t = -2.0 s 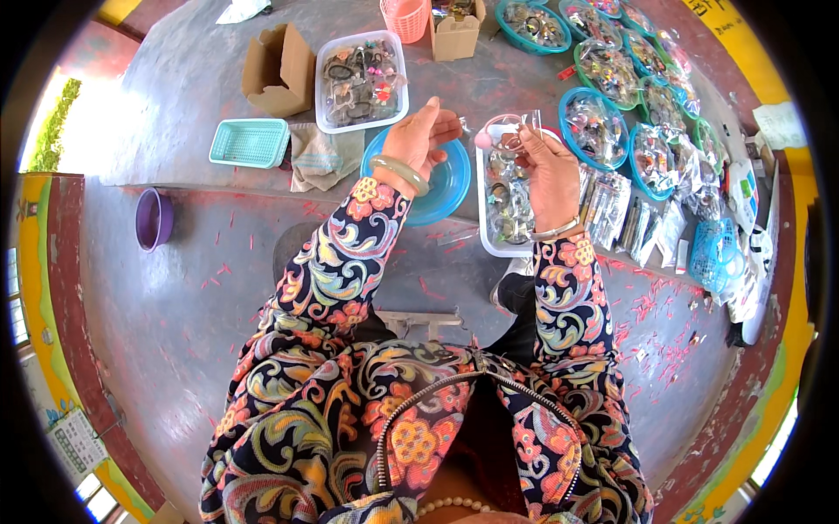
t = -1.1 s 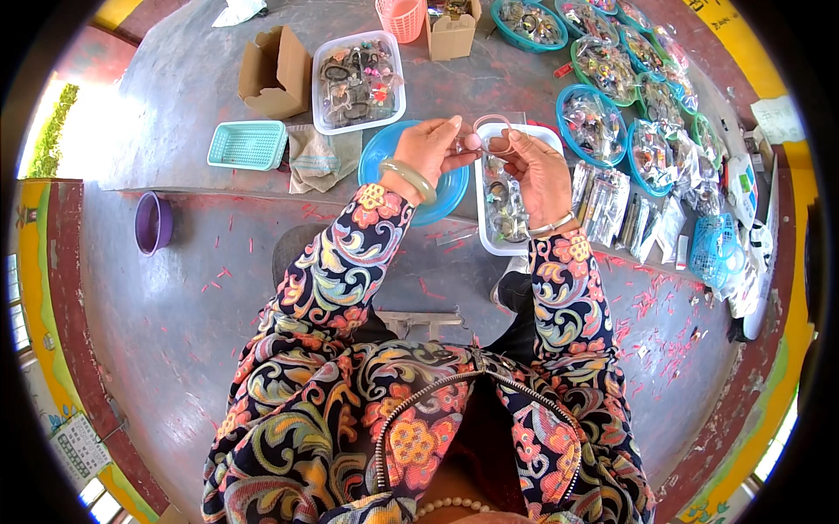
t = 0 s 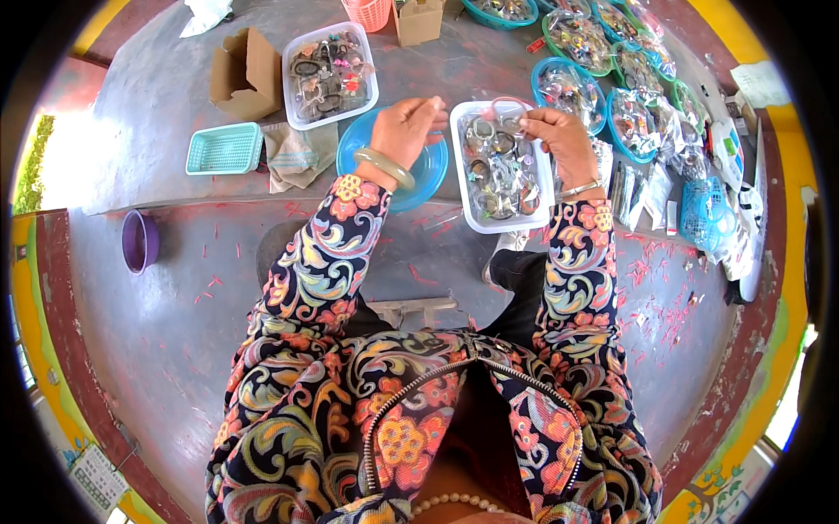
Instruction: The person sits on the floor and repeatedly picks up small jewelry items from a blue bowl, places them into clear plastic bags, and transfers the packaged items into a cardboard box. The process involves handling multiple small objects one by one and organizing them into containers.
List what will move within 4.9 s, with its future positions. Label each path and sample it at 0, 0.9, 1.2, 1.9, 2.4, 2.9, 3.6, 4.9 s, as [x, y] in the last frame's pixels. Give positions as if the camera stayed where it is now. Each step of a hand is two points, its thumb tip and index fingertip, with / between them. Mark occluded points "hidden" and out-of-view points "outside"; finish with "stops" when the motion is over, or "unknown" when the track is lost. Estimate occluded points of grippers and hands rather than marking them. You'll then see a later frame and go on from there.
pink hair tie in clear bag: [509, 114] [519, 158] hidden hidden hidden hidden hidden hidden
black hair tie in clear bag: hidden hidden [395, 168] [395, 168] [397, 168] [431, 109] [473, 120] [467, 125]
left hand: [440, 100]/[447, 108] [442, 107]/[449, 115] [408, 90]/[418, 99] [391, 169]/[378, 162] [390, 174]/[379, 165] [428, 120]/[421, 120] [448, 123]/[453, 127] [441, 113]/[451, 120]
right hand: [528, 124]/[525, 124] [536, 147]/[531, 149] [511, 113]/[505, 113] [464, 152]/[456, 158] [454, 155]/[448, 161] [485, 125]/[477, 128] [492, 120]/[485, 121] [490, 119]/[485, 122]

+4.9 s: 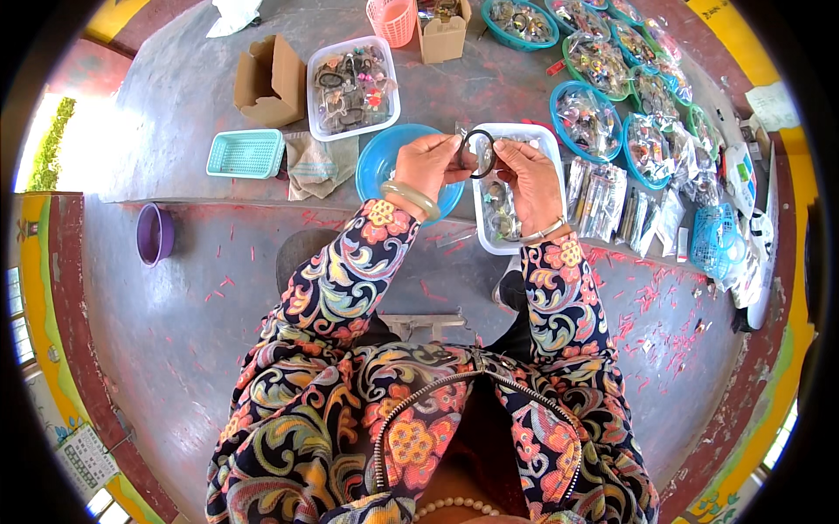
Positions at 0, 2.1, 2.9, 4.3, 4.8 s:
black hair tie in clear bag: [477, 153] [478, 142] [556, 180] hidden hidden
left hand: [454, 137]/[464, 144] [462, 147]/[465, 149] [449, 140]/[458, 144] [402, 175]/[394, 165] [411, 172]/[403, 165]
right hand: [502, 144]/[497, 147] [505, 144]/[501, 147] [562, 175]/[568, 178] [515, 152]/[511, 160] [502, 155]/[500, 161]

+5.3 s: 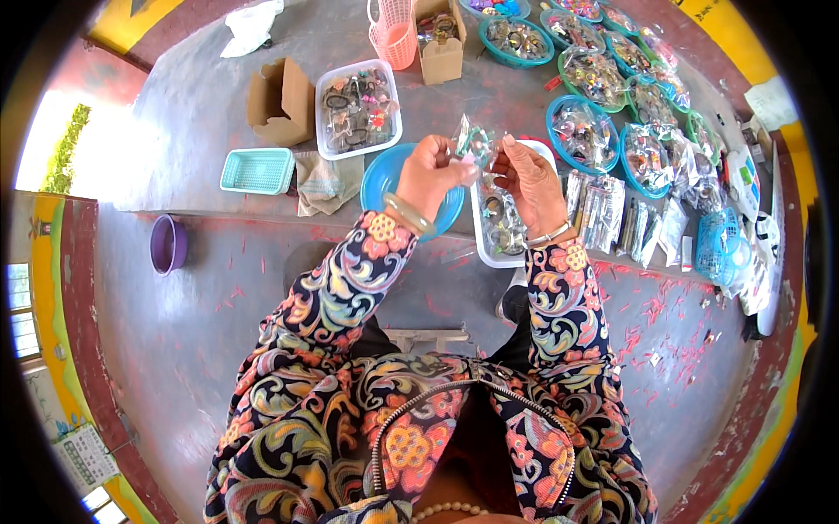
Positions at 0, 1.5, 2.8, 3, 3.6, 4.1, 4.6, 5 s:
green and pink hair tie in clear bag: [473, 144] [467, 168] [468, 171] [470, 171] [476, 161] [472, 133] [463, 154] [466, 155]
left hand: [466, 168]/[459, 152] [465, 172]/[466, 172] [468, 175]/[470, 176] [464, 170]/[468, 169] [455, 170]/[467, 156] [454, 156]/[459, 152] [461, 170]/[465, 170] [461, 167]/[467, 165]
right hand: [506, 143]/[496, 152] [481, 157]/[477, 162] [477, 162]/[475, 162] [480, 161]/[477, 159] [496, 147]/[482, 166] [489, 156]/[487, 153] [483, 160]/[479, 158] [481, 160]/[480, 162]

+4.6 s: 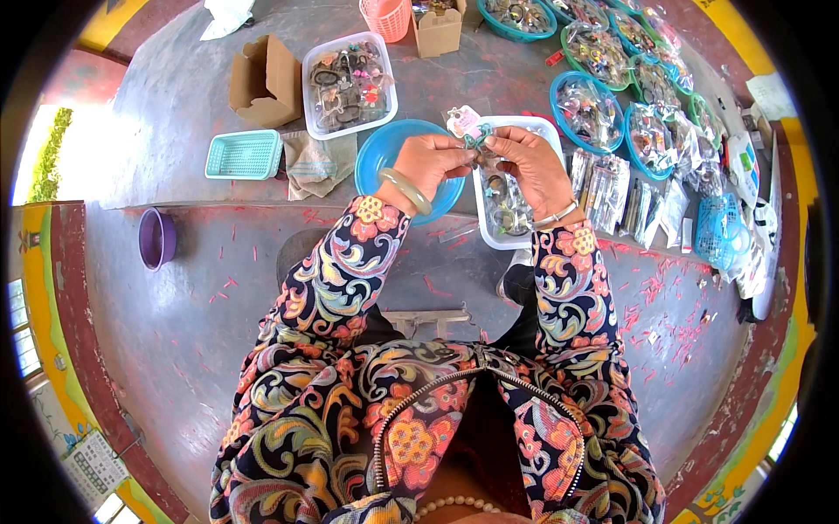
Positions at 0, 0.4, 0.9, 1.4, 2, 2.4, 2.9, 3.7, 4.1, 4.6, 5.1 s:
green and pink hair tie in clear bag: [471, 132] [474, 133] [483, 141] [496, 136] [492, 132] [483, 132] [485, 134] [490, 135] [501, 147] [506, 172] [506, 182]
left hand: [469, 150]/[473, 149] [469, 146]/[474, 144] [474, 155]/[477, 156] [474, 152]/[480, 153] [469, 145]/[471, 141] [470, 152]/[472, 146] [467, 147]/[470, 144] [465, 148]/[469, 141] [458, 139]/[465, 141] [429, 126]/[442, 130] [431, 126]/[444, 130]
right hand: [492, 140]/[487, 137] [491, 139]/[488, 141] [490, 137]/[484, 138] [503, 128]/[496, 128] [497, 131]/[492, 129] [494, 131]/[486, 130] [493, 132]/[486, 132] [503, 130]/[496, 128] [519, 142]/[512, 139] [520, 181]/[514, 180] [509, 183]/[506, 184]

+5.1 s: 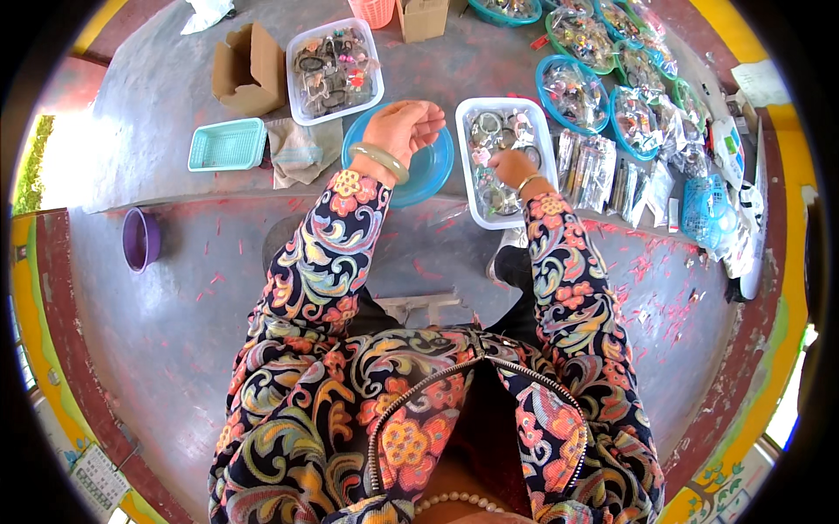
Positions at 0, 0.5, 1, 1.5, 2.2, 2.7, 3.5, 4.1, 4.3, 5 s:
white tray of bagged light-colored hair ties: [506, 161] [502, 163] [506, 163] [488, 121] [477, 71] [465, 65] stops
cardboard box filled with hair accessories: [422, 17] [422, 17] [422, 17] [422, 17] [422, 17] [422, 17] outside outside outside [489, 41]
left hand: [412, 107]/[425, 111] [403, 104]/[416, 107] [363, 86]/[375, 87] [338, 86]/[351, 85] [344, 97]/[361, 98] [365, 108]/[381, 108] [370, 94]/[386, 95] [360, 86]/[376, 89] [362, 86]/[378, 88] [340, 95]/[355, 96]
right hand: [490, 164]/[487, 164] [498, 209]/[502, 219] [517, 215]/[515, 215] [498, 175]/[497, 177] [489, 118]/[484, 118] [438, 53]/[446, 49] outside/[446, 3] outside outside [547, 64]/[544, 68]

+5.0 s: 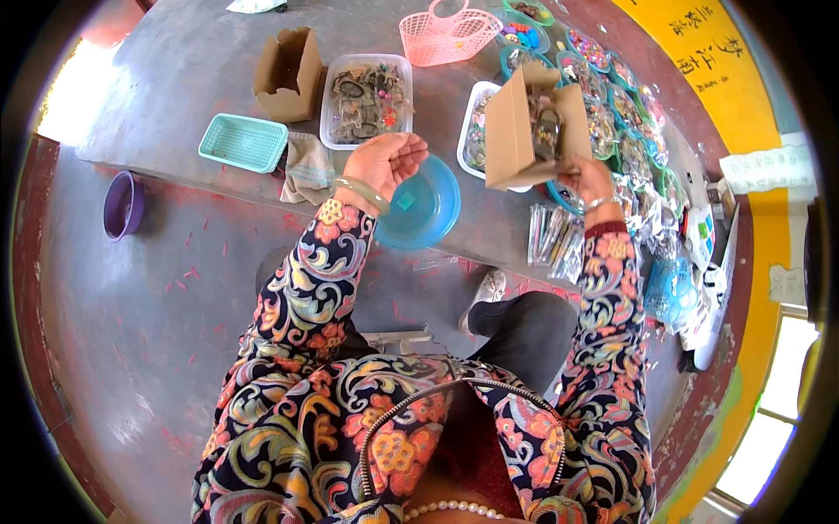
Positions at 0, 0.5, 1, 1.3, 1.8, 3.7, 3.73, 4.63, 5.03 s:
white tray of bagged light-colored hair ties: [490, 134] [490, 134] [490, 134] [490, 134] [502, 142] [435, 111] stops
cardboard box filled with hair accessories: [537, 127] [521, 218] [510, 233] [511, 236] [511, 236] [511, 236] [511, 236] [529, 224] [524, 225]
round blue plastic bowl: [409, 200] [409, 200] [409, 200] [409, 200] [409, 200] [409, 200] [409, 200] [426, 201] [430, 208]
left hand: [401, 135]/[413, 140] [387, 129]/[397, 132] [371, 119]/[381, 121] [337, 110]/[350, 109] [344, 119]/[360, 120] [348, 164]/[347, 163] [345, 170]/[342, 170] [377, 206]/[371, 204] [386, 159]/[385, 153]
right hand: [571, 154]/[567, 156] [548, 249]/[546, 246] [547, 248]/[545, 249] [512, 175]/[513, 176] [535, 174]/[536, 170] [554, 246]/[556, 245] [548, 250]/[548, 250] [549, 240]/[549, 239] [526, 219]/[525, 217]

